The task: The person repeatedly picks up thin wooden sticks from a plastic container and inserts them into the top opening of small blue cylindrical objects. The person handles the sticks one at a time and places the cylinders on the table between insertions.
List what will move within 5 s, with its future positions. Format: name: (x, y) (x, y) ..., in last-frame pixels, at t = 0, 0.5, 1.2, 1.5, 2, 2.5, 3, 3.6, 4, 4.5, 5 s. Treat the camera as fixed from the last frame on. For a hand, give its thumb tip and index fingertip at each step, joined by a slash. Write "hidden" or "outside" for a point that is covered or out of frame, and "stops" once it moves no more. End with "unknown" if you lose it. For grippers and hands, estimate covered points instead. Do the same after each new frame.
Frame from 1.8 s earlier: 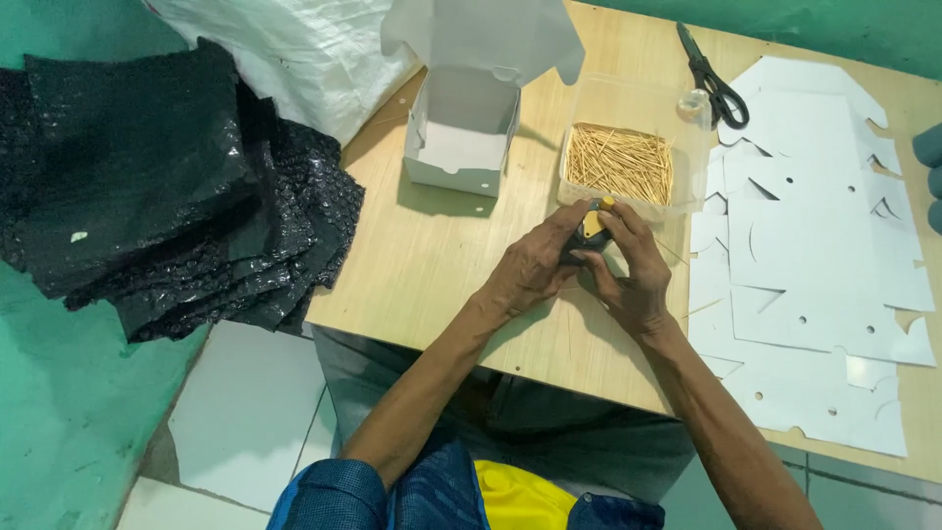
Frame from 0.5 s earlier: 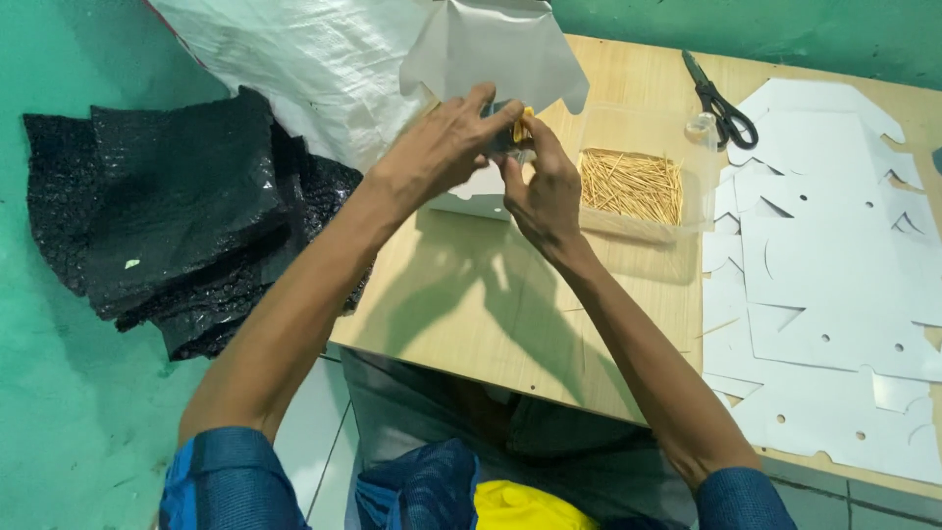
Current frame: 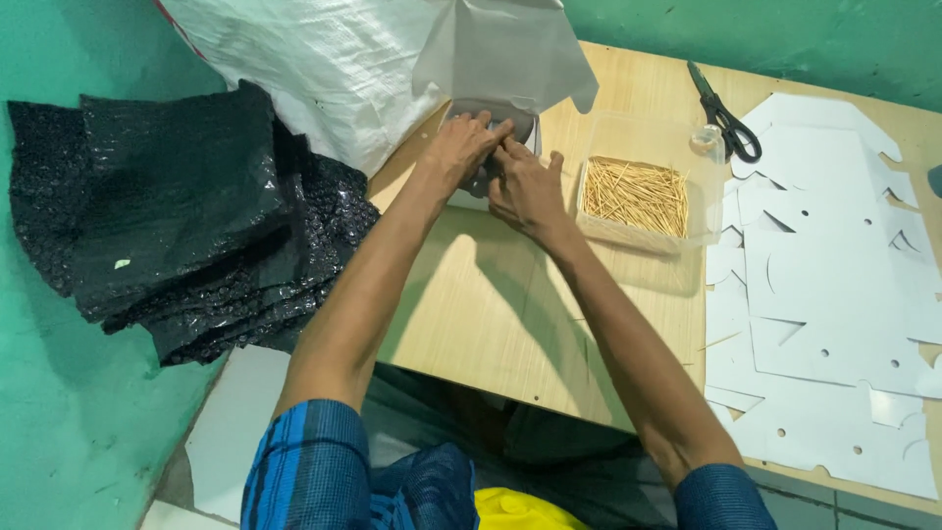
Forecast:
blue toothpick dispenser with yellow top: (486, 162) (490, 162) (490, 152) (486, 146) (491, 146) (502, 154) (545, 177) stops
left hand: (487, 150)/(509, 130) (487, 149)/(490, 128) (467, 166)/(494, 121) (465, 160)/(490, 124) (469, 140)/(495, 127) (470, 157)/(506, 122) (691, 212)/(694, 170) (939, 252)/outside outside outside (907, 238)/outside
right hand: (491, 181)/(488, 148) (490, 191)/(502, 201) (494, 187)/(501, 185) (492, 179)/(507, 188) (489, 177)/(485, 166) (490, 182)/(504, 160) (742, 226)/(770, 189) outside outside outside outside

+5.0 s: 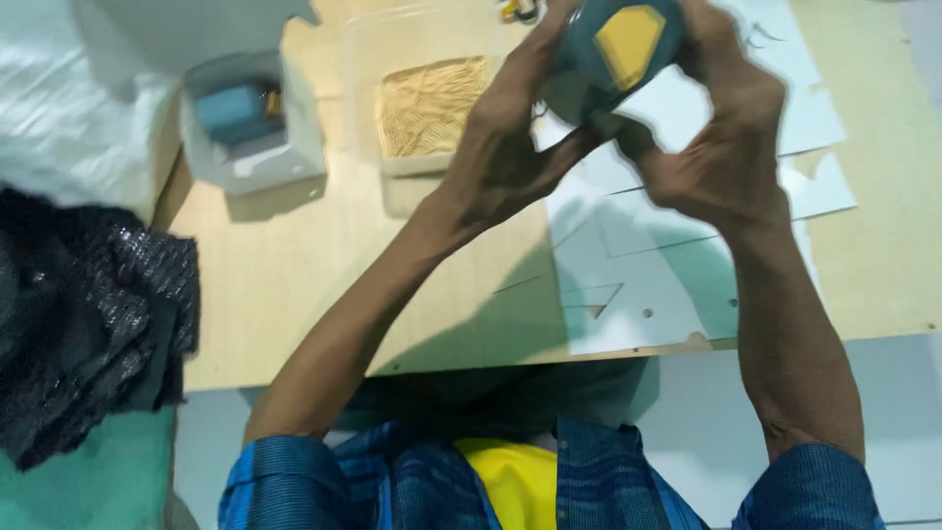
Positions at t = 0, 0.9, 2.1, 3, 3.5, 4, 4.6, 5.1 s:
blue toothpick dispenser with yellow top: (606, 59) (414, 270) (391, 288) (385, 293) stops
translucent dispenser cap with yellow flap: (627, 41) (410, 263) (473, 271) stops
small bunch of wooden toothpicks: hidden hidden hidden (405, 156) (397, 144) (361, 143) (375, 155) (382, 148)
left hand: (612, 123)/(566, 3) (449, 294)/(412, 237) (397, 314)/(368, 257) (353, 190)/(356, 181) (383, 150)/(394, 138) (361, 150)/(339, 128) (382, 158)/(377, 144) (397, 168)/(385, 147)
right hand: (608, 117)/(658, 10) (406, 292)/(388, 231) (458, 205)/(450, 194) (427, 170)/(416, 163) (404, 140)/(396, 135) (401, 164)/(386, 157) (370, 152)/(374, 140) (380, 147)/(380, 134)

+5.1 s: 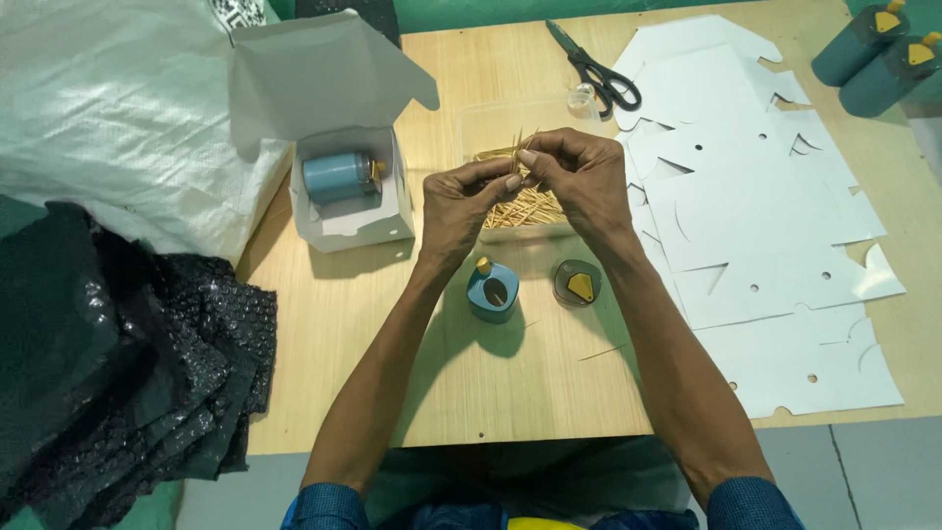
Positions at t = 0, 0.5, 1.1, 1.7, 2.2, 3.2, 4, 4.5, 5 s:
small bunch of wooden toothpicks: (517, 158) (501, 155) (516, 156) (517, 151) (499, 157) (505, 298) hidden hidden hidden
small bunch of wooden toothpicks: hidden hidden hidden hidden hidden hidden hidden (509, 147) (529, 137)
left hand: (526, 178)/(517, 157) (506, 162)/(504, 151) (523, 170)/(520, 158) (518, 171)/(516, 159) (524, 172)/(527, 156) (520, 178)/(530, 169) (484, 204)/(497, 199) (498, 178)/(495, 163) (507, 154)/(499, 151)
right hand: (518, 156)/(519, 145) (528, 146)/(529, 138) (515, 156)/(516, 147) (522, 142)/(523, 136) (517, 146)/(519, 133) (547, 238)/(535, 223) (504, 223)/(502, 206) (516, 160)/(518, 150) (532, 149)/(535, 141)

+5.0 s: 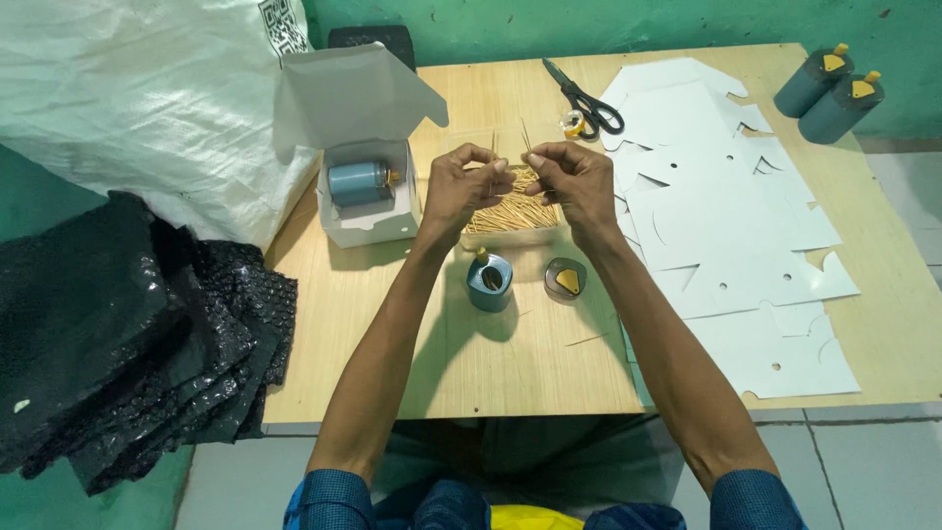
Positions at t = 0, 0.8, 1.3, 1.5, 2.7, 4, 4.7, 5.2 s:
small bunch of wooden toothpicks: (527, 147) (493, 144) (496, 143) (509, 152) (506, 157) hidden hidden hidden
small bunch of wooden toothpicks: hidden hidden hidden hidden hidden hidden (521, 185) (497, 164)
left hand: (508, 160)/(502, 160) (502, 136)/(502, 130) (504, 157)/(508, 145) (512, 174)/(518, 163) (508, 179)/(517, 174) (512, 171)/(522, 164) (497, 168)/(500, 161) (507, 169)/(504, 164)
right hand: (529, 157)/(532, 152) (495, 180)/(495, 171) (519, 138)/(522, 133) (510, 146)/(509, 138) (499, 151)/(498, 138) (542, 213)/(533, 209) (523, 190)/(520, 188) (511, 194)/(504, 173)

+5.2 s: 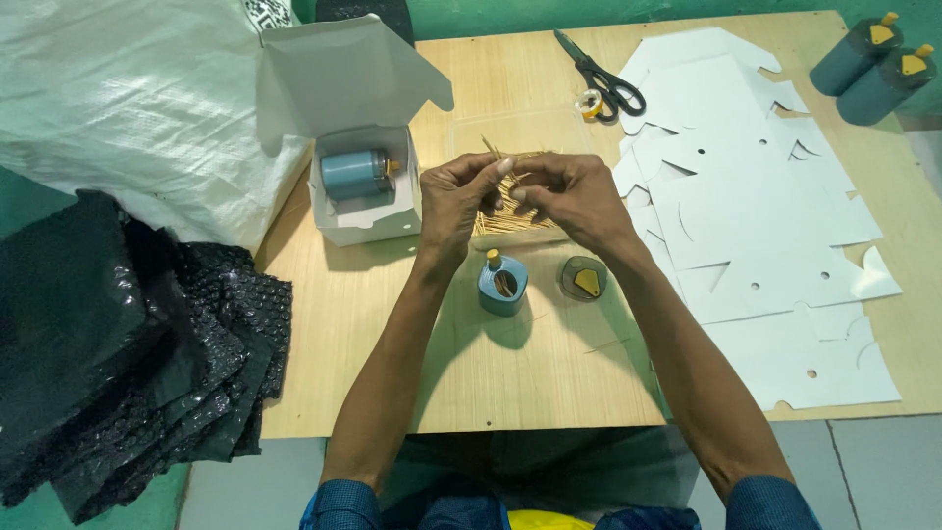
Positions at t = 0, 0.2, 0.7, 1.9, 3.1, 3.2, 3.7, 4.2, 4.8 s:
small bunch of wooden toothpicks: (499, 158) (494, 152) (500, 145) (508, 150) (503, 256) (500, 276) hidden hidden hidden
left hand: (510, 163)/(505, 156) (506, 160)/(503, 154) (510, 159)/(506, 151) (514, 161)/(512, 151) (497, 168)/(513, 175) (503, 172)/(516, 179) (508, 178)/(518, 178) (494, 162)/(497, 148) (512, 176)/(509, 156)
right hand: (515, 192)/(506, 168) (513, 191)/(510, 172) (527, 212)/(523, 208) (517, 179)/(523, 172) (519, 250)/(517, 242) (516, 263)/(512, 251) (544, 221)/(542, 222) (507, 199)/(512, 187) (542, 156)/(548, 152)

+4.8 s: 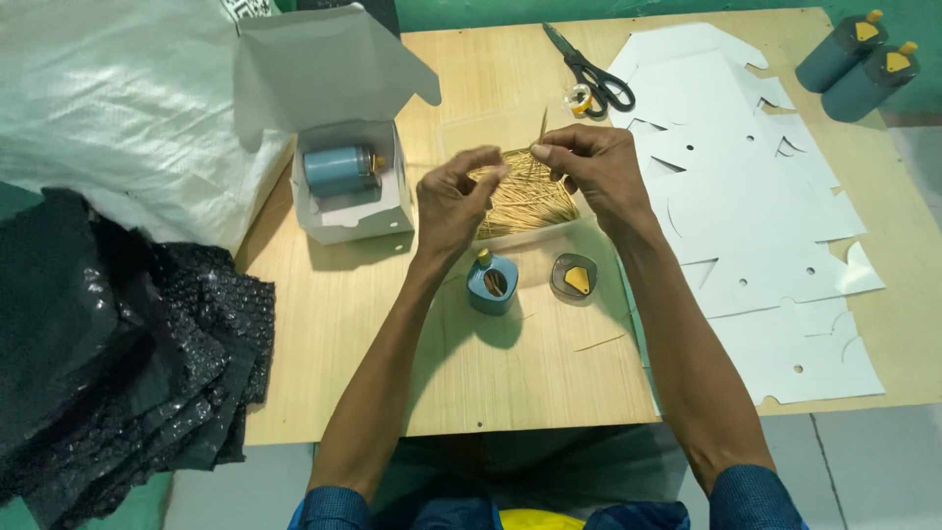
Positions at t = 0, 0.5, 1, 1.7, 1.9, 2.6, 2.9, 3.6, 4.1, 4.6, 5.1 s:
small bunch of wooden toothpicks: (542, 132) (537, 144) (523, 147) (517, 165) (512, 169) (506, 169) (506, 173) (504, 168) (508, 164) (515, 184) (488, 282)
left hand: (501, 172)/(498, 152) (533, 187)/(530, 166) (525, 181)/(525, 162) (519, 186)/(518, 167) (516, 183)/(515, 170) (512, 187)/(515, 173) (509, 191)/(511, 177) (508, 188)/(511, 177) (507, 186)/(513, 176) (519, 196)/(526, 178) (499, 181)/(519, 176)
right hand: (532, 153)/(538, 149) (527, 156)/(533, 147) (516, 163)/(521, 153) (522, 156)/(520, 135) (524, 156)/(524, 111) (513, 164)/(522, 129) (509, 171)/(515, 141) (514, 157)/(517, 140) (513, 167)/(512, 158) (511, 169)/(508, 159) (497, 276)/(492, 262)

